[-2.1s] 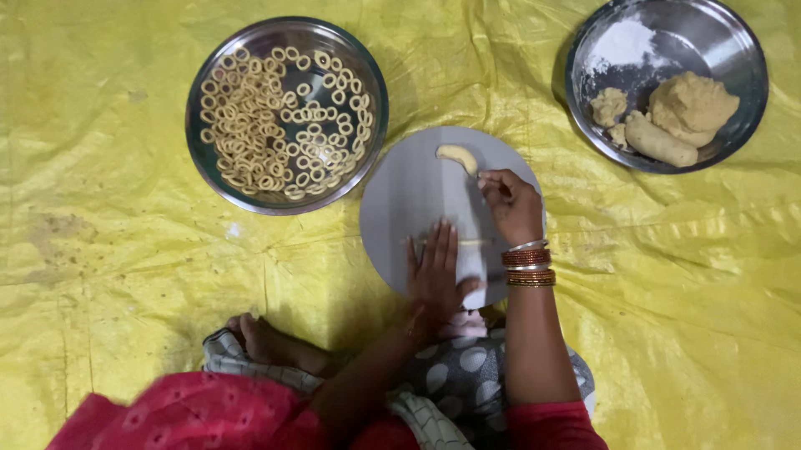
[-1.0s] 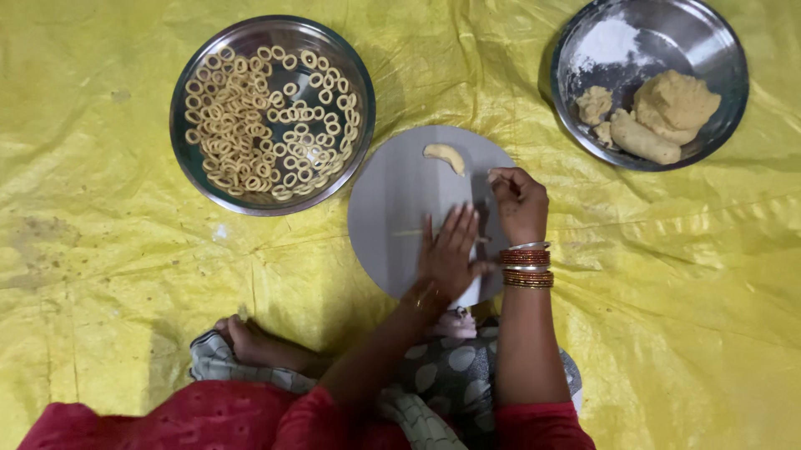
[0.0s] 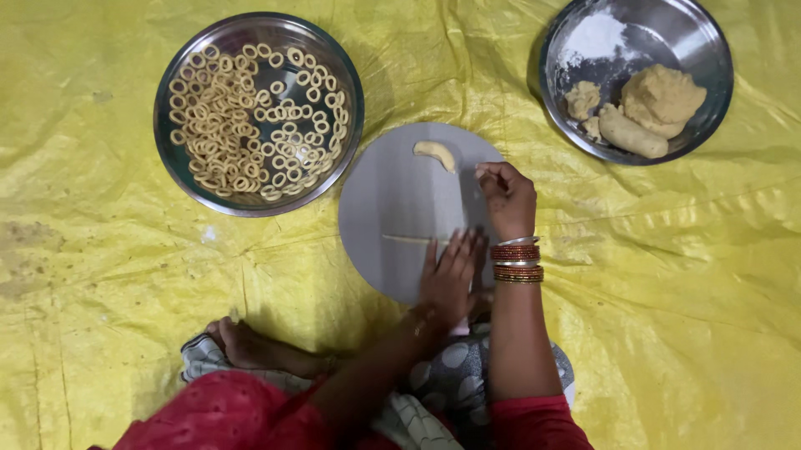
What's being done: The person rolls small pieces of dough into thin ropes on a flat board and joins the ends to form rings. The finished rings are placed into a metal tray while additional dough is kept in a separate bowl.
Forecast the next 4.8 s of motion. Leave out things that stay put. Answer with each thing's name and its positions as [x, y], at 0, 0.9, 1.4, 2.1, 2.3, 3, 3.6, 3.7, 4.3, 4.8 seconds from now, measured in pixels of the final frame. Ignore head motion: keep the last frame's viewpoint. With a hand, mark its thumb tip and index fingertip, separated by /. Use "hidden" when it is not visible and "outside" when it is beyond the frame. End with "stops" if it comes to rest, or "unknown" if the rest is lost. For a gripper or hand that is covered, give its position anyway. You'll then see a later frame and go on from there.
thin dough rope: [428, 241] [437, 252] [442, 246] [441, 256] [443, 232] [451, 214] [454, 217] [442, 211] [442, 210] [437, 219]
left hand: [489, 295]/[477, 239] [453, 291]/[414, 246] [449, 276]/[411, 229] [447, 297]/[408, 246] [452, 251]/[415, 202] [471, 241]/[438, 189] [473, 244]/[442, 191] [479, 237]/[451, 183] [485, 242]/[458, 194] [484, 264]/[453, 212]
right hand: [485, 175]/[480, 167] [481, 179]/[478, 170] [473, 179]/[472, 172] [468, 181]/[465, 173] [464, 181]/[463, 172] [466, 181]/[465, 171] stops

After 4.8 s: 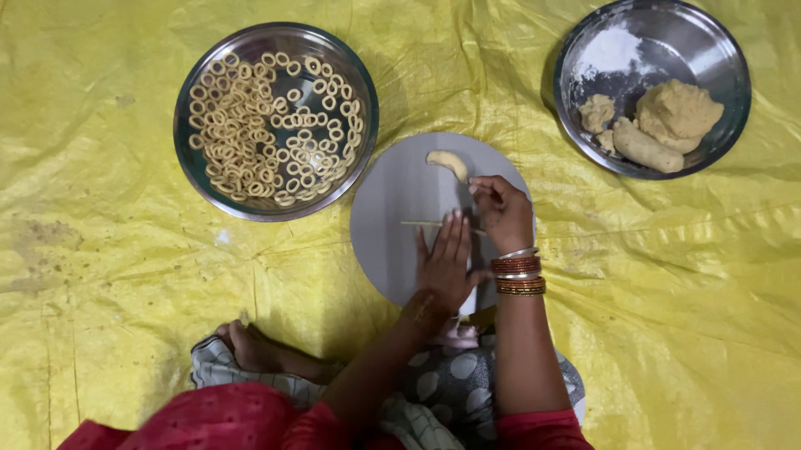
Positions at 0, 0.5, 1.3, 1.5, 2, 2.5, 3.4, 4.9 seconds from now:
thin dough rope: [446, 226] [459, 236] [458, 228] [453, 229] [451, 222] [455, 222] [439, 244] [432, 223]
left hand: [492, 272]/[462, 220] [493, 297]/[482, 240] [514, 268]/[495, 213] [518, 285]/[501, 226] [511, 262]/[505, 213] [520, 258]/[516, 211] [399, 236]/[398, 238] [415, 233]/[430, 217]
right hand: [479, 193]/[475, 183] [506, 179]/[505, 174] [600, 182]/[570, 165] [611, 187]/[571, 172] [600, 188]/[566, 180] [589, 185]/[561, 181] [476, 192]/[469, 187] [443, 233]/[430, 230]

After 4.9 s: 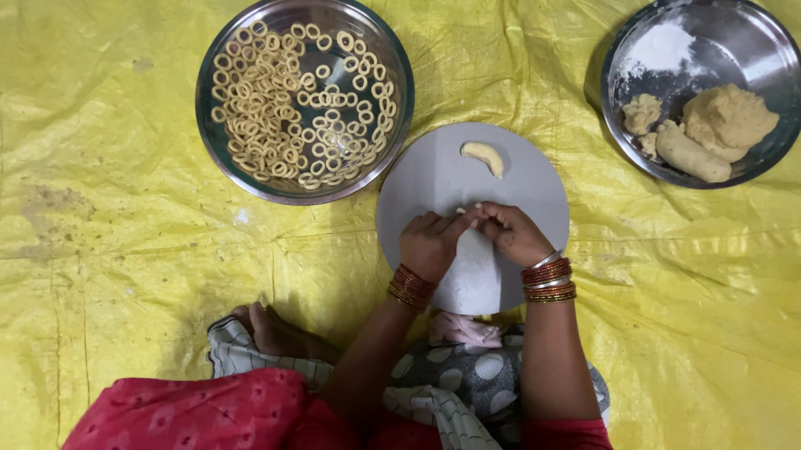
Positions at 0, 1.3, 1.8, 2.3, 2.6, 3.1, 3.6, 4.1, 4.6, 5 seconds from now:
small dough ring: hidden [451, 215] [468, 216] [471, 215] [471, 215] [468, 214] [468, 215] [467, 213] [466, 213] [455, 207]
left hand: [458, 222]/[476, 207] [457, 220]/[448, 195] [455, 224]/[457, 196] [456, 218]/[460, 201] [456, 217]/[458, 199] [456, 215]/[454, 196] [456, 212]/[450, 193] [453, 212]/[449, 195] [455, 212]/[452, 193] [440, 212]/[435, 188]
right hand: [482, 223]/[468, 219] [492, 202]/[489, 193] [483, 202]/[466, 205] [489, 209]/[477, 198] [486, 210]/[477, 204] [483, 209]/[475, 203] [484, 209]/[473, 205] [482, 209]/[475, 205] [482, 209]/[474, 204] [476, 209]/[465, 202]

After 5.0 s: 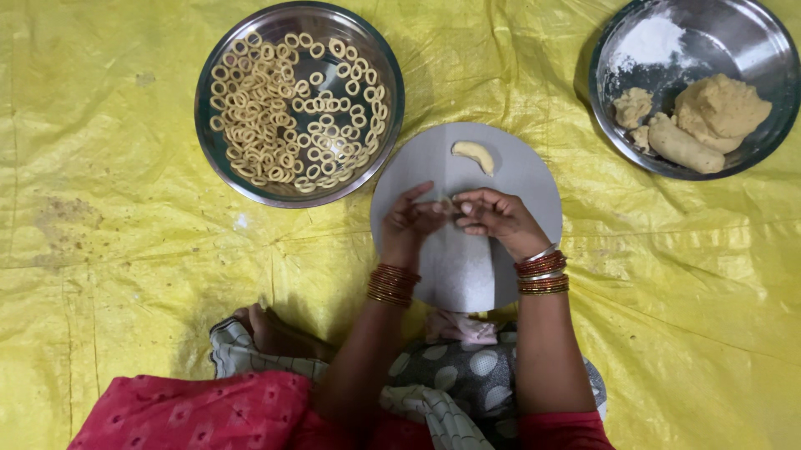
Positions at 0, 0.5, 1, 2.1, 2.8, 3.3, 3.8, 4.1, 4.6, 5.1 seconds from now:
thin dough rope: hidden [466, 207] [475, 222] [463, 208] [472, 214] [473, 206] [467, 210] [476, 198] [477, 201] hidden
small dough ring: hidden hidden hidden hidden hidden hidden hidden [442, 207] [456, 214] [465, 216]
left hand: [433, 211]/[429, 188] [315, 70]/[308, 49] [410, 158]/[413, 152] [448, 215]/[448, 204] [458, 211]/[460, 195] [454, 215]/[481, 197] [453, 209]/[464, 189] [442, 210]/[438, 187] [453, 216]/[454, 201] [449, 205]/[461, 199]
right hand: [469, 207]/[458, 201] [484, 195]/[474, 191] [527, 173]/[521, 174] [475, 217]/[468, 214] [475, 216]/[466, 212] [479, 216]/[470, 219] [473, 216]/[462, 211] [485, 201]/[473, 193] [482, 204]/[481, 197] [478, 199]/[469, 203]

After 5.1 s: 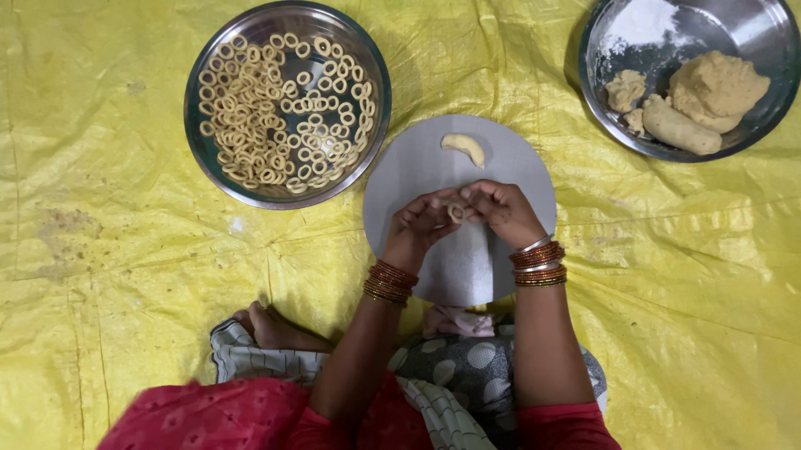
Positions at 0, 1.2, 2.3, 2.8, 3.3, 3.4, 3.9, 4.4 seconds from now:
small dough ring: [457, 212] [457, 211] [458, 219] [461, 221] [461, 214] [461, 213] [458, 212] [412, 205]
left hand: [438, 202]/[451, 196] [446, 210]/[448, 201] [452, 219]/[447, 188] [452, 220]/[441, 184] [449, 217]/[439, 185] [452, 221]/[440, 187] [441, 213]/[437, 186] [411, 214]/[403, 191]
right hand: [470, 194]/[461, 198] [467, 200]/[462, 198] [466, 211]/[455, 205] [463, 209]/[454, 205] [468, 205]/[459, 198] [469, 205]/[460, 198] [466, 202]/[458, 197] [487, 193]/[483, 182]

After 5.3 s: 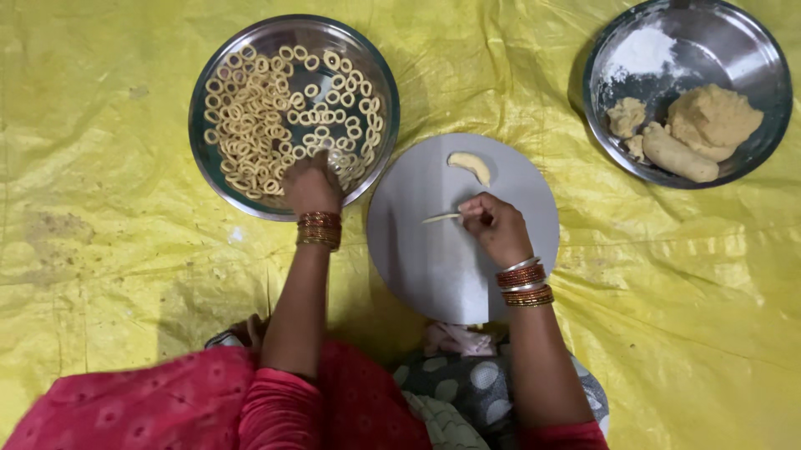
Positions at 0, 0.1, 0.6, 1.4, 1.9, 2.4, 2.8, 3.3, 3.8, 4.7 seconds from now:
thin dough rope: [444, 216] [446, 213] [462, 206] [452, 208] hidden hidden hidden hidden hidden hidden
small dough ring: hidden hidden hidden hidden hidden [437, 211] [435, 215] [447, 217] [454, 215] hidden
left hand: [326, 166]/[323, 149] [325, 166]/[324, 152] [455, 224]/[454, 205] [445, 216]/[438, 187] [439, 216]/[462, 195] [432, 217]/[433, 180] [434, 217]/[423, 189] [446, 219]/[431, 192] [447, 218]/[432, 190] [303, 117]/[303, 98]
right hand: [467, 219]/[464, 210] [471, 217]/[465, 205] [483, 203]/[473, 200] [470, 216]/[463, 213] [471, 215]/[461, 214] [471, 216]/[461, 214] [498, 208]/[503, 205] [478, 199]/[468, 199] [465, 213]/[457, 213] [513, 195]/[503, 185]

